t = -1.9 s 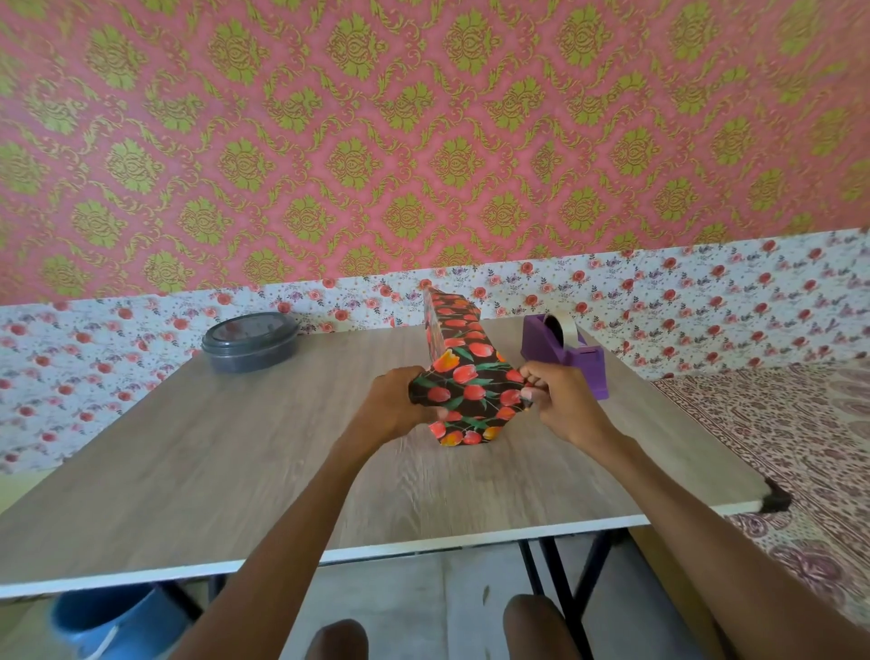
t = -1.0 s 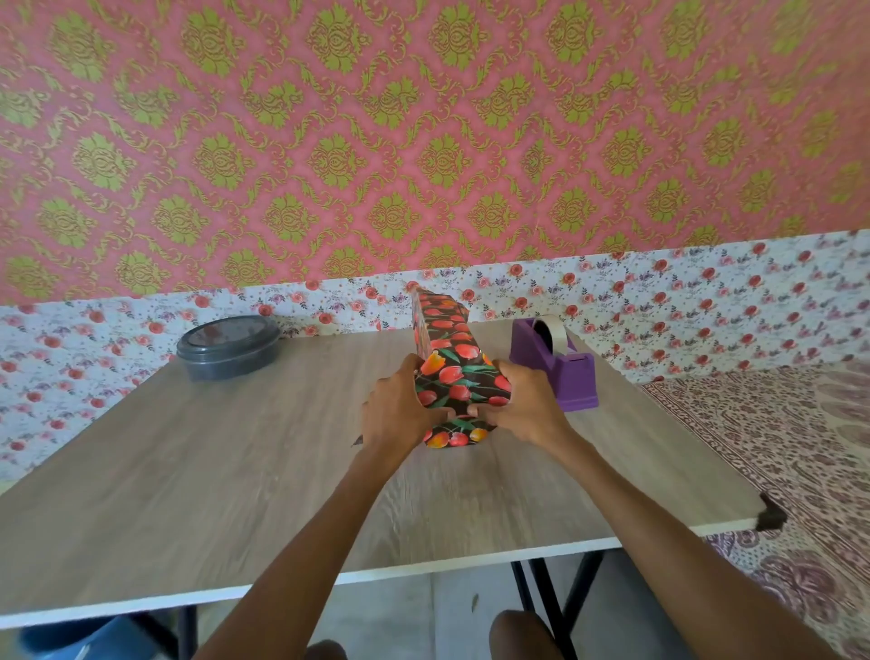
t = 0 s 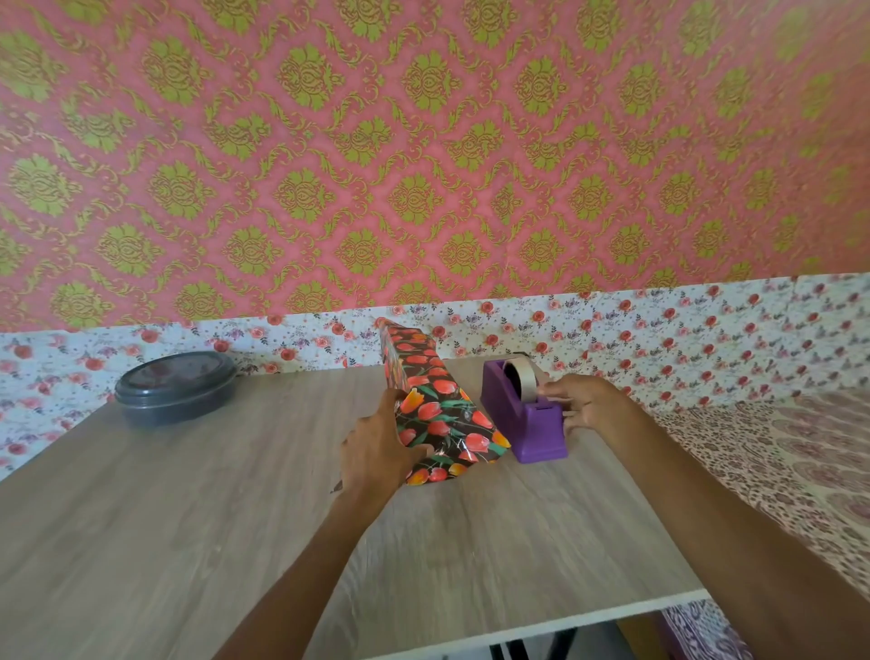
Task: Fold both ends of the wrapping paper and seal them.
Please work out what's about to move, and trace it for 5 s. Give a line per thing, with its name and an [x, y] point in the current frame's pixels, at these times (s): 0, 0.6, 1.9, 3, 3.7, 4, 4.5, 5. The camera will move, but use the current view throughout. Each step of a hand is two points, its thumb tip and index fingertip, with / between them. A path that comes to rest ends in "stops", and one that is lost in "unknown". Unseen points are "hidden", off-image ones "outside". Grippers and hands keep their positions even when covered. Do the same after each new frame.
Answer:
piece of clear tape: hidden hidden [541, 428] [442, 458] hidden hidden hidden hidden
left hand: [437, 440]/[400, 390] [435, 443]/[399, 397] [435, 441]/[399, 398] [435, 444]/[399, 401] [419, 446]/[396, 401] [412, 448]/[391, 404] [434, 429]/[395, 397] [426, 438]/[394, 402]
right hand: [535, 402]/[538, 397] [549, 411]/[550, 407] [540, 434]/[540, 442] [431, 451]/[507, 412] [423, 433]/[496, 404] [425, 449]/[500, 414] [422, 434]/[462, 425] [436, 445]/[449, 423]

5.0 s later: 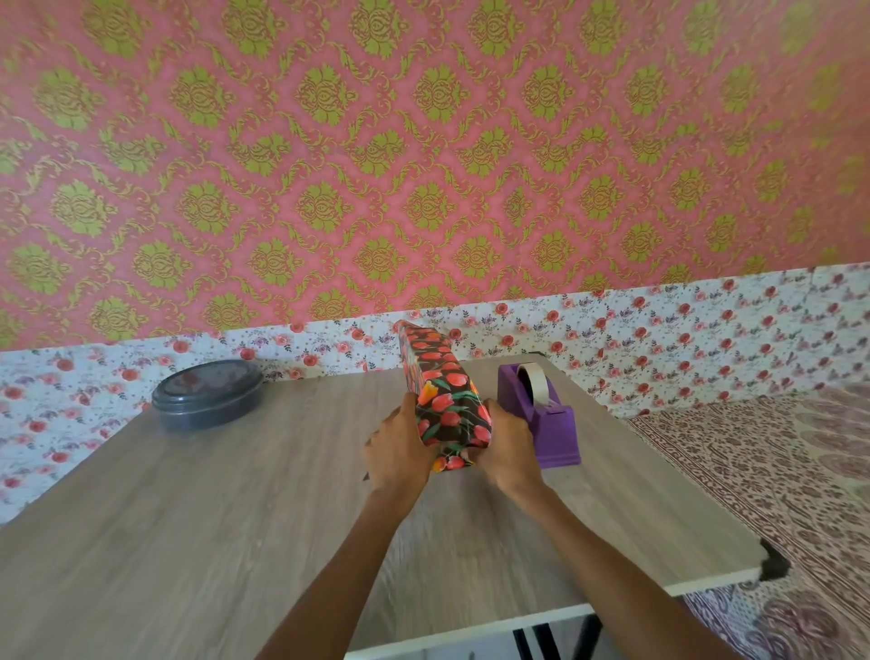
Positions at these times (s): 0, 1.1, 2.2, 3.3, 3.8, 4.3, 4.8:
box wrapped in tulip-print paper: [443, 395] [389, 440] [389, 439] [388, 446] [388, 449] [383, 397] [380, 390]
left hand: [450, 434]/[418, 401] [366, 477]/[382, 454] [405, 477]/[435, 462] [372, 478]/[386, 462] [360, 475]/[382, 453] [352, 361]/[357, 347] [356, 371]/[353, 362]
right hand: [459, 441]/[471, 420] [420, 468]/[410, 448] [433, 455]/[426, 456] [417, 475]/[414, 417] [429, 462]/[411, 428] [442, 441]/[424, 379] [394, 401]/[393, 386]

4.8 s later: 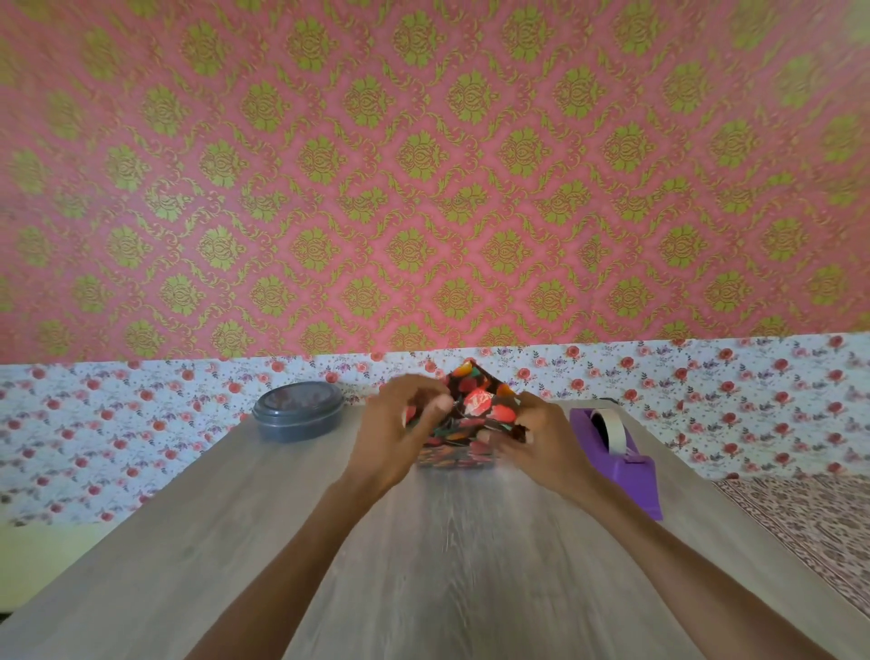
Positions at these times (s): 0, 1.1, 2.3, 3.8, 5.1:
box wrapped in tulip-print paper: [466, 419] [462, 454] [465, 453] [475, 452] [478, 446]
left hand: [450, 399]/[445, 391] [459, 502]/[454, 499] [466, 542]/[467, 520] [465, 526]/[467, 522] [465, 501]/[464, 495]
right hand: [478, 430]/[476, 417] [492, 498]/[514, 532] [494, 549]/[485, 519] [515, 553]/[494, 540] [513, 502]/[511, 503]

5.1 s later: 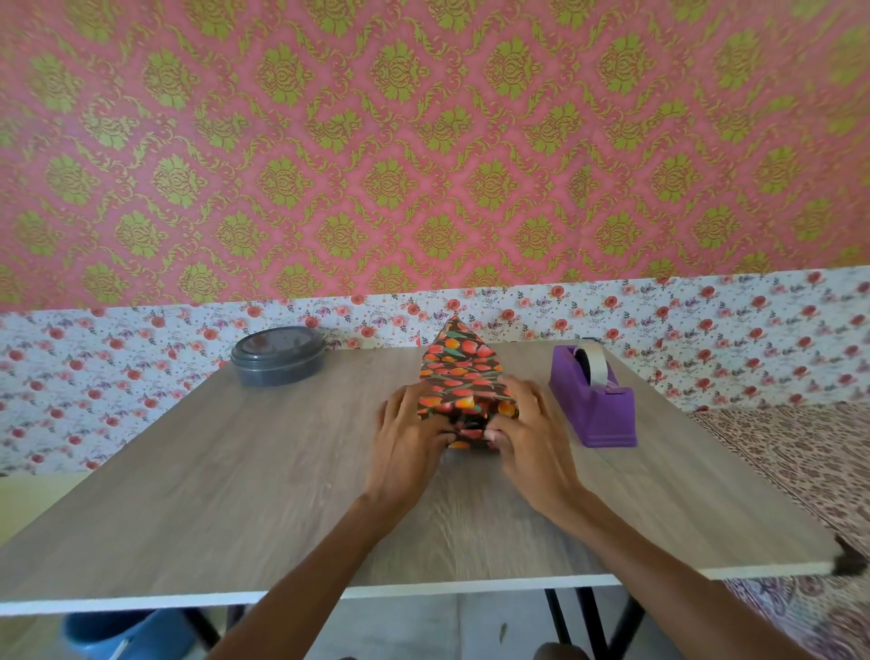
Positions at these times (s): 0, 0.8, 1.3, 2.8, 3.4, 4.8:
box wrapped in tulip-print paper: [462, 382] [476, 359] [473, 346] [499, 315] [483, 362] [522, 376]
left hand: [449, 435]/[448, 429] [458, 347]/[419, 305] [460, 327]/[452, 326] [488, 315]/[483, 284] [473, 368]/[459, 336] [526, 384]/[483, 347]
right hand: [497, 435]/[495, 435] [492, 345]/[522, 317] [494, 318]/[512, 282] [485, 346]/[503, 314] [505, 362]/[516, 341] [609, 384]/[620, 395]

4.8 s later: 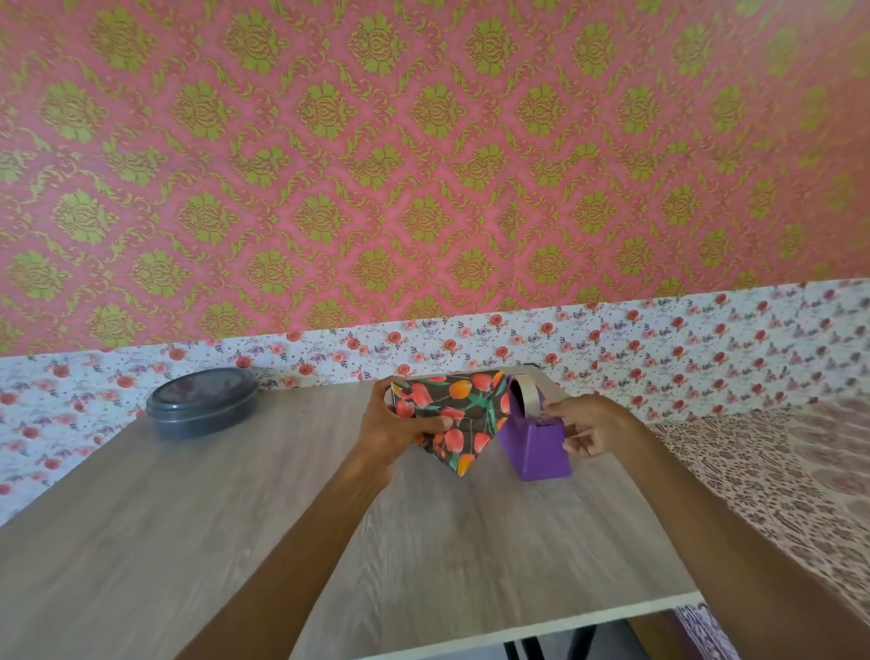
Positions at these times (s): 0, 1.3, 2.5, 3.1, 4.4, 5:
box wrapped in tulip-print paper: [451, 415] [445, 416] [436, 412] [427, 414] stops
piece of clear tape: hidden hidden [510, 436] [507, 399] [474, 406] [469, 398]
left hand: [454, 425]/[413, 386] [440, 428]/[407, 389] [434, 421]/[399, 385] [422, 420]/[389, 384] stops
right hand: [539, 416]/[550, 426] [542, 441]/[546, 434] [503, 445]/[558, 407] [510, 393]/[502, 386] [462, 407]/[484, 338] [460, 393]/[461, 370]

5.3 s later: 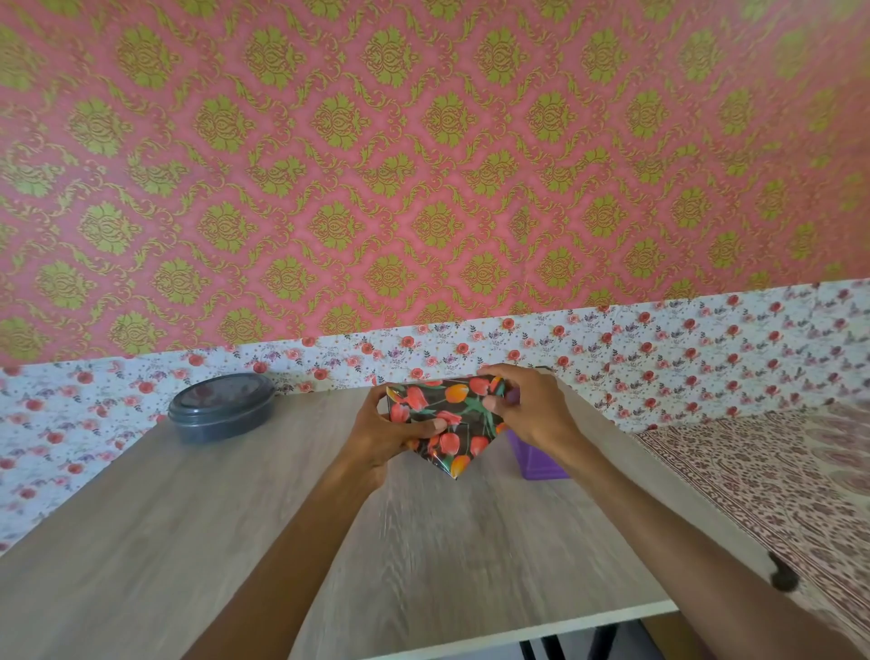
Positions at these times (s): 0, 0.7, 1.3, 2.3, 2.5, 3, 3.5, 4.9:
box wrapped in tulip-print paper: [447, 419] [457, 419] [457, 421] [465, 421] [466, 419] [453, 420] [453, 420] [436, 407]
piece of clear tape: hidden hidden hidden [569, 436] [557, 412] [448, 397] [419, 400] hidden
left hand: [445, 424]/[411, 389] [453, 428]/[418, 392] [454, 431]/[418, 396] [462, 432]/[426, 395] [462, 427]/[428, 391] [458, 427]/[425, 377] [448, 425]/[419, 377] [412, 388]/[402, 381]
right hand: [485, 400]/[481, 366] [544, 417]/[547, 418] [544, 414]/[549, 412] [578, 445]/[580, 453] [565, 410]/[558, 402] [449, 394]/[468, 304] [426, 397]/[423, 300] [444, 395]/[446, 360]

